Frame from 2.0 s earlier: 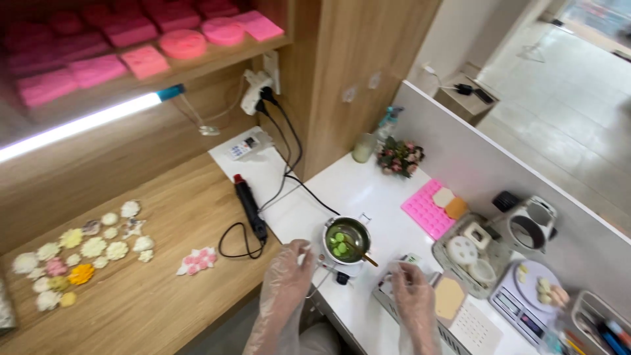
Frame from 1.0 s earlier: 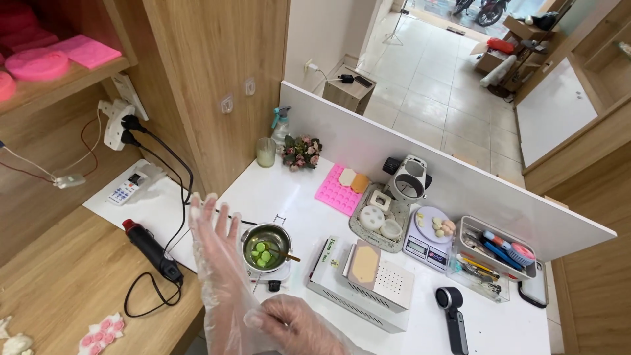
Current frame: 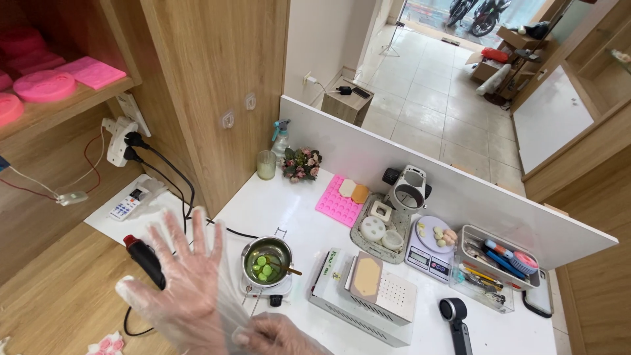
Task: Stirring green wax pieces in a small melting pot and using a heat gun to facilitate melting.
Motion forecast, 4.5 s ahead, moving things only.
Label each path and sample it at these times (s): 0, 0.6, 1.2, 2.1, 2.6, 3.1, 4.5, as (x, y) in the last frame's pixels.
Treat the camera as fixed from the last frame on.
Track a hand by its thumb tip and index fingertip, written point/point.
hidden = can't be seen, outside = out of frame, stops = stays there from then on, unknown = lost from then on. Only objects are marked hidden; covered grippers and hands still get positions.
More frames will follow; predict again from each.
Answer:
left hand: (115, 290)/(152, 223) (109, 303)/(133, 252) (93, 314)/(120, 253) (113, 296)/(144, 245) (271, 262)/(287, 271) (257, 254)/(271, 256) (137, 269)/(127, 273)
right hand: (239, 339)/(255, 350) (222, 351)/outside (224, 350)/outside (232, 348)/outside (275, 307)/(279, 331) (274, 305)/(280, 330) (276, 301)/(281, 331)

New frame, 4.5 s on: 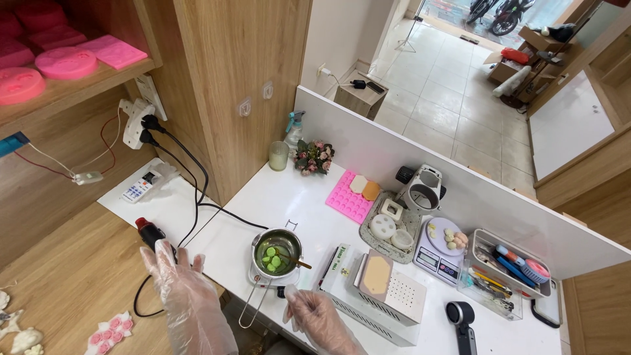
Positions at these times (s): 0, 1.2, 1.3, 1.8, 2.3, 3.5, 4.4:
left hand: (155, 250)/(143, 253) (154, 248)/(158, 237) (163, 250)/(181, 239) (186, 242)/(204, 264) (183, 242)/(193, 269) (279, 210)/(297, 186) (267, 208)/(254, 197)
right hand: (289, 292)/(292, 321) (292, 290)/(294, 318) (293, 288)/(296, 316) (296, 294)/(297, 320) (297, 294)/(297, 321) (324, 251)/(315, 264) (257, 290)/(267, 304)

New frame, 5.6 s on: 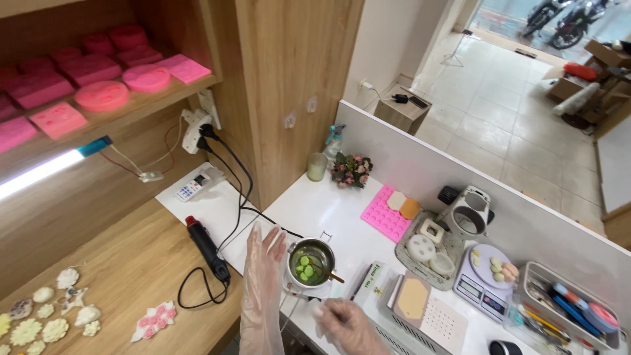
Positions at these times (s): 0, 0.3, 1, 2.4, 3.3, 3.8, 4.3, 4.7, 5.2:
gold stirring spoon: (330, 275) (330, 275) (330, 275) (310, 260) (312, 263) (312, 265) (304, 265) (300, 266) (295, 264)
left hand: (253, 243)/(258, 227) (232, 197)/(226, 178) (277, 306)/(284, 310) (280, 308)/(293, 316) stops
right hand: (315, 315)/(328, 332) (358, 282)/(353, 277) (332, 296)/(345, 277) (326, 253)/(319, 262) (328, 252)/(322, 262) (322, 259)/(319, 265) (314, 265)/(312, 265) (308, 267)/(306, 264) (298, 259)/(305, 262)

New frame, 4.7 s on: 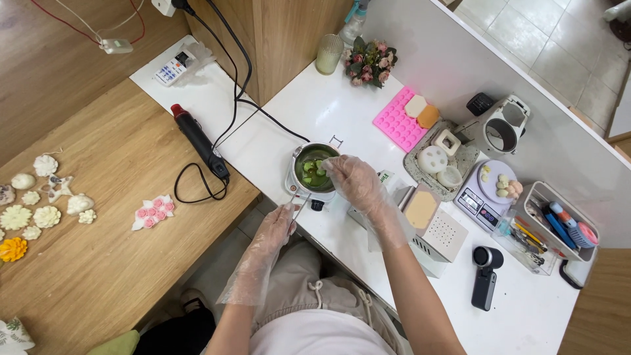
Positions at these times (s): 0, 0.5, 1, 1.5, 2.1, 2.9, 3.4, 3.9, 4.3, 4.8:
gold stirring spoon: (323, 166) (318, 163) (315, 167) (322, 162) (312, 169) (314, 169) (315, 167) (315, 167) (320, 165) (336, 156)
right hand: (328, 167)/(325, 163) (318, 158)/(324, 161) (317, 159)/(322, 162) (319, 154)/(325, 162) (313, 161)/(320, 165) (315, 164)/(322, 166) (312, 163)/(317, 166) (316, 165)/(325, 168) (317, 163)/(321, 166) (341, 148)/(339, 152)

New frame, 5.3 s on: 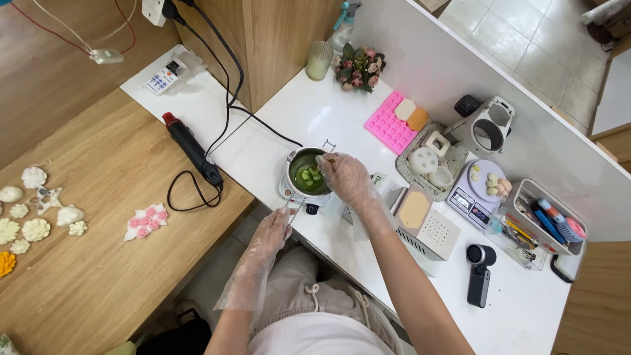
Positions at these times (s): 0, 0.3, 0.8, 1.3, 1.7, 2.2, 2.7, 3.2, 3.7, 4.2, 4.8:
gold stirring spoon: (321, 166) (319, 165) (321, 169) (315, 168) (322, 165) (330, 172) (334, 188) (334, 188) (330, 190) (323, 190) (317, 186)
right hand: (320, 158)/(322, 164) (319, 154)/(323, 165) (320, 158)/(323, 166) (317, 157)/(323, 165) (326, 155)/(325, 163) (337, 169)/(347, 158) outside (373, 167)/(368, 156) (335, 211)/(324, 182) (329, 214)/(318, 205) (331, 212)/(319, 203)

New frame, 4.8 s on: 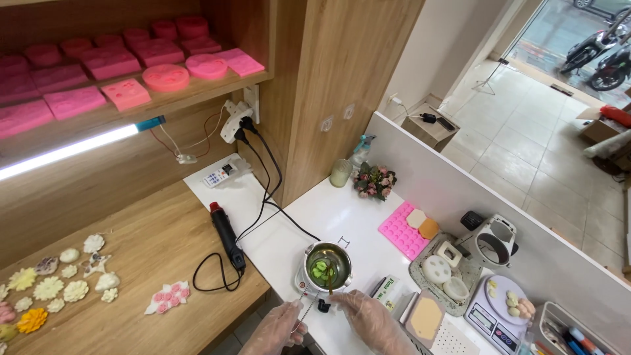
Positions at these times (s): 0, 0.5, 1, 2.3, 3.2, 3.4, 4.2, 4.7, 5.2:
gold stirring spoon: (330, 282) (331, 282) (331, 283) (329, 267) (332, 266) (335, 266) (334, 264) (339, 261) (332, 263)
left hand: (295, 302)/(300, 311) (298, 302)/(297, 314) (304, 310)/(312, 313) (308, 312)/(298, 310) (300, 309)/(294, 282) (302, 310)/(296, 282) (308, 307)/(299, 282) stops
right hand: (342, 310)/(331, 299) (339, 309)/(328, 295) (334, 309)/(326, 299) (334, 259)/(333, 262) (338, 262)/(332, 262) (341, 256)/(335, 260) (342, 254)/(336, 257) (350, 252)/(345, 256) (336, 249)/(334, 258)

